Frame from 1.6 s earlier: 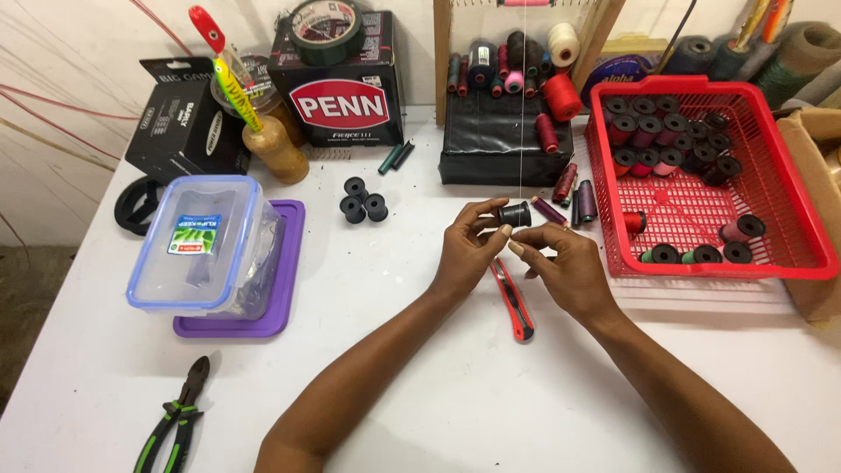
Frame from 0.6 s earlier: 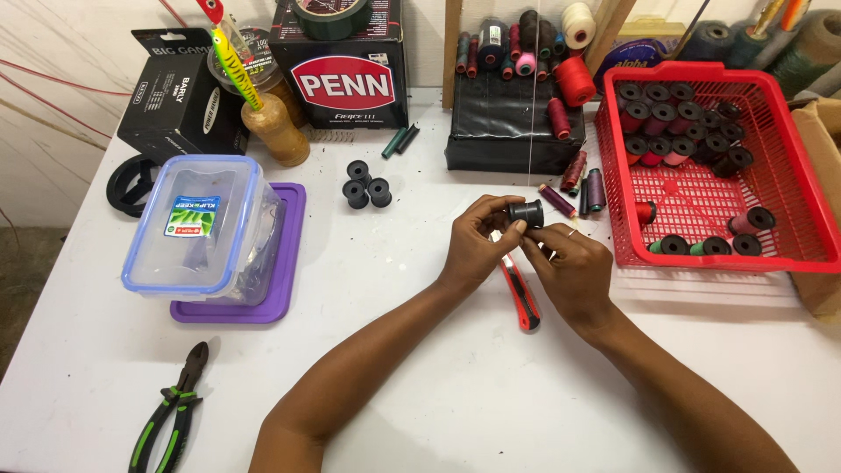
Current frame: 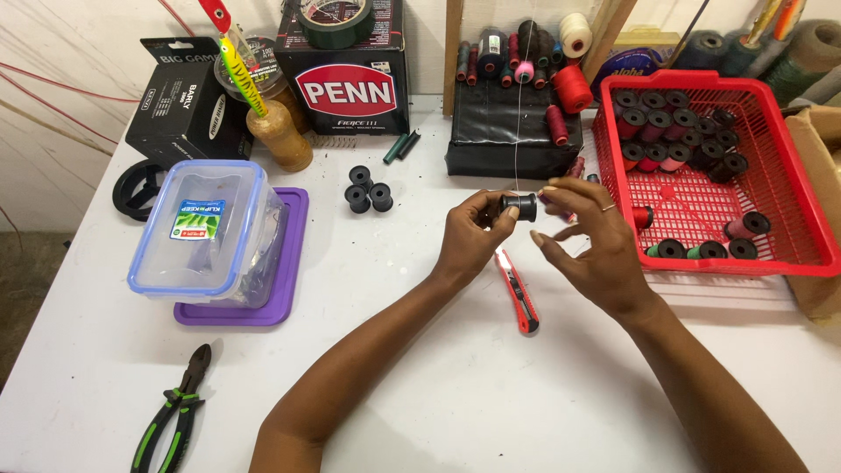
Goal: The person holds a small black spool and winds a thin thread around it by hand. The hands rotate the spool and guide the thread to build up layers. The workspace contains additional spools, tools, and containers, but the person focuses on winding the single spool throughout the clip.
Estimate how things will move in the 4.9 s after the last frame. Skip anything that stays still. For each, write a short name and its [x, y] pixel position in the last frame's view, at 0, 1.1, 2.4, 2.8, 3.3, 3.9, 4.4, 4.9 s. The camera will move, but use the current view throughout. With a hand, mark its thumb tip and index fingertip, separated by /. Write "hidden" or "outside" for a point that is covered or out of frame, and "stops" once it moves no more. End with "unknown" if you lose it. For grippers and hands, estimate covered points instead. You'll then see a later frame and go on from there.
small black spool: [519, 208] [542, 211] [546, 224] [550, 240] [561, 247] [557, 255] [525, 263] [527, 270]
left hand: [516, 212]/[516, 201] [535, 231]/[530, 179] [536, 240]/[543, 201] [542, 254]/[538, 239] [554, 260]/[524, 255] [543, 262]/[538, 240] [517, 276]/[519, 241] [515, 276]/[509, 263]
right hand: [534, 231]/[544, 190] [546, 233]/[546, 194] [576, 205]/[541, 200] [590, 214]/[518, 212] [648, 208]/[539, 242] [632, 253]/[531, 251] [565, 251]/[539, 242] [519, 276]/[520, 255]

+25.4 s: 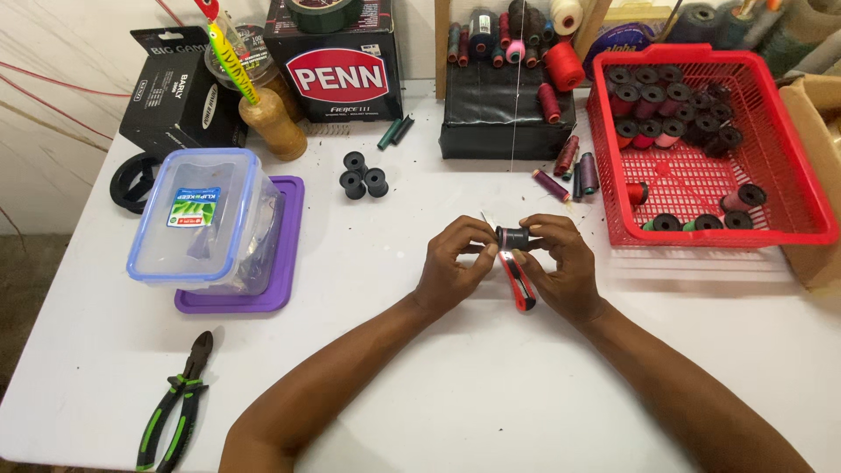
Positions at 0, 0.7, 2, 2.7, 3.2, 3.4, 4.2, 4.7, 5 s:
left hand: [496, 244]/[495, 247] [503, 251]/[496, 249] [505, 253]/[500, 223] [505, 254]/[500, 236] [507, 254]/[499, 245] stops
right hand: [517, 250]/[533, 228] [520, 250]/[533, 229] [530, 248]/[537, 227] [525, 248]/[534, 228] [531, 246]/[536, 227] [525, 249]/[534, 226] [506, 202]/[506, 213] stops

